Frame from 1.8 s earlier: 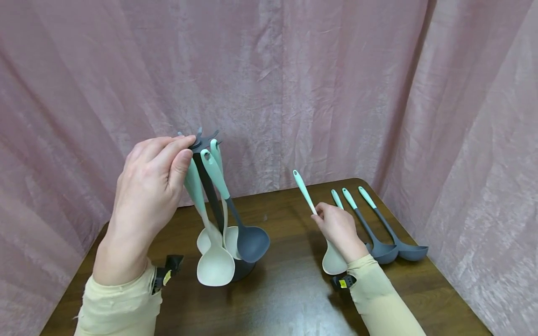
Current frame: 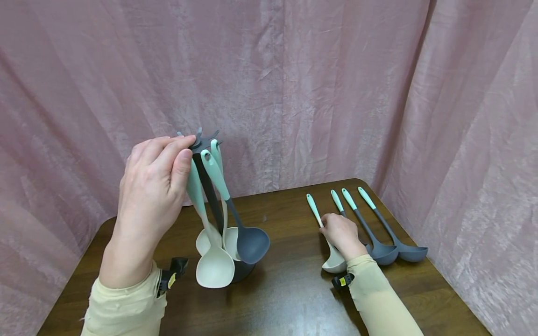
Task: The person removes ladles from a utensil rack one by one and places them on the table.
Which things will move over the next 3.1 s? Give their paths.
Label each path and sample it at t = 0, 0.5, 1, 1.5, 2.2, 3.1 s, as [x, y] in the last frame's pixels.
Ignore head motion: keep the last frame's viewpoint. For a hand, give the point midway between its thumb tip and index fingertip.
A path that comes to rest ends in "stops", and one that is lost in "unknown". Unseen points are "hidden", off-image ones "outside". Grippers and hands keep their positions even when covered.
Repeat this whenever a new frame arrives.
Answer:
right hand: [318, 227] [320, 236] [325, 232] [329, 232] [329, 233] [319, 212]

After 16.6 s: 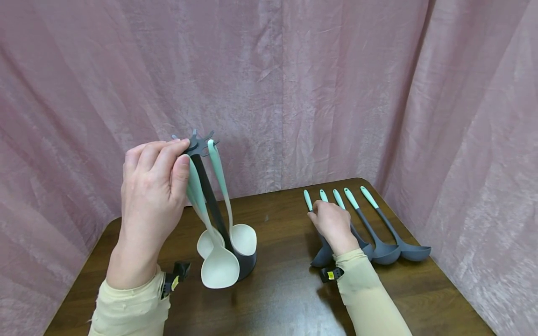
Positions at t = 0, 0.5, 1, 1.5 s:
right hand: [308, 211] [293, 206] [270, 201] [248, 207]

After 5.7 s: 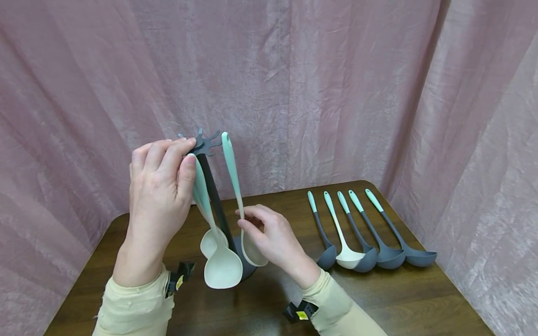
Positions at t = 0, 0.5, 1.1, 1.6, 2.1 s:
cream ladle with mint handle: [240, 200] [242, 200] [252, 198] [261, 198] [267, 200]
right hand: [236, 221] [238, 220] [246, 217] [256, 214] [262, 213]

